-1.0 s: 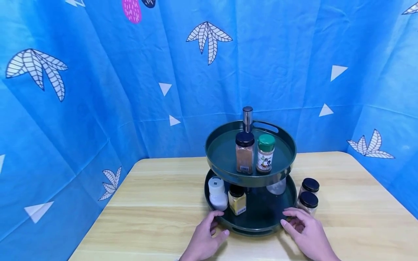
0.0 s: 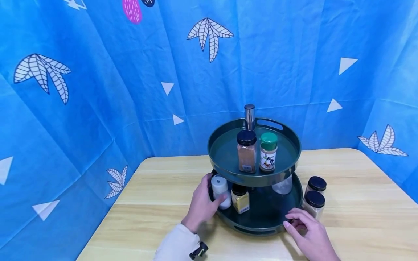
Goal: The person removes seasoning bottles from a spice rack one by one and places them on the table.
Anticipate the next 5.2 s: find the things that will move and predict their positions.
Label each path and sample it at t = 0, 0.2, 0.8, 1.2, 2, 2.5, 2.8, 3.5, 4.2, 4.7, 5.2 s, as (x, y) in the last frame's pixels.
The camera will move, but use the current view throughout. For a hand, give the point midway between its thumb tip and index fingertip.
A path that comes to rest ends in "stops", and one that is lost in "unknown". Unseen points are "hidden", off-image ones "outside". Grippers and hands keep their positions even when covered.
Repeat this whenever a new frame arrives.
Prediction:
white shaker with pale green cap: (221, 192) (222, 192) (222, 193) (222, 193) (222, 190) (221, 187) (221, 186) (218, 183) (216, 180) (214, 179) (210, 177)
left hand: (216, 185) (220, 183) (221, 184) (221, 184) (221, 181) (220, 178) (220, 176) (218, 173) (215, 171) (213, 169) (209, 167)

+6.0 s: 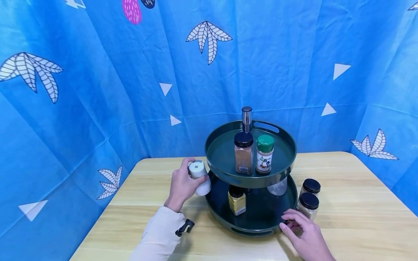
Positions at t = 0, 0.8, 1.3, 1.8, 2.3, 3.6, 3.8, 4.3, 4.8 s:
white shaker with pale green cap: (200, 178) (194, 180) (192, 182) (193, 184) (193, 186) (195, 191) stops
left hand: (199, 169) (192, 171) (190, 173) (191, 176) (192, 178) (194, 183) (194, 183) (194, 182) (197, 172)

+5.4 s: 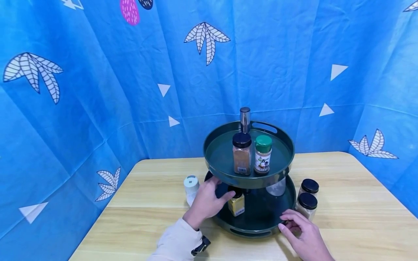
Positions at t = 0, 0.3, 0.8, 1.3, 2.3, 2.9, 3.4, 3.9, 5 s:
yellow spice jar with black lid: (236, 202) (236, 201) (235, 201) (235, 201) (236, 201) (234, 200) (232, 199) (232, 198) (228, 197)
left hand: (228, 183) (235, 188) (237, 191) (236, 190) (236, 191) (234, 190) (233, 189) (233, 188) (228, 187)

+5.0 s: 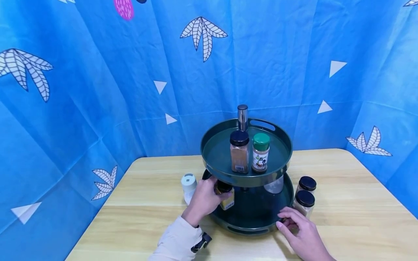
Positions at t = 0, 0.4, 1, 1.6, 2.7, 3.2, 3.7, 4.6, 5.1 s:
yellow spice jar with black lid: (225, 195) (224, 194) (224, 194) (222, 193) (219, 192) (217, 192) (214, 191) (210, 189) (209, 189)
left hand: (226, 185) (224, 185) (224, 185) (223, 184) (220, 185) (218, 183) (215, 182) (211, 181) (209, 180)

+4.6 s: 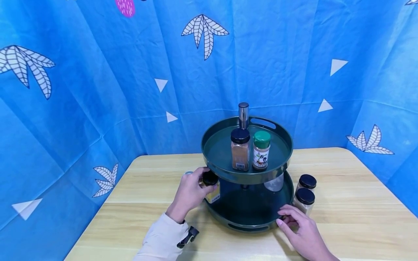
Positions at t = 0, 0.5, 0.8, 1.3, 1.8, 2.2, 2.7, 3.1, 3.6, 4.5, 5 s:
yellow spice jar with black lid: (211, 187) (210, 187) (209, 187) (206, 186) (202, 188) (200, 188) (199, 189) (197, 190) (196, 189) (194, 192) (195, 195)
left hand: (212, 179) (209, 178) (209, 178) (204, 178) (201, 179) (199, 179) (197, 179) (195, 179) (193, 179) (192, 183) (192, 187)

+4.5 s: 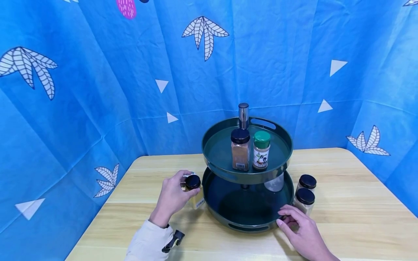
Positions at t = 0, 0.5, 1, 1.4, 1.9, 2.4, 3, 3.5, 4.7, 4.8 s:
yellow spice jar with black lid: (195, 192) (196, 195) (196, 198) (196, 200) stops
left hand: (193, 183) (193, 187) (192, 190) (193, 192) (193, 194) (193, 195) (194, 195) (194, 190) (236, 232) (241, 236)

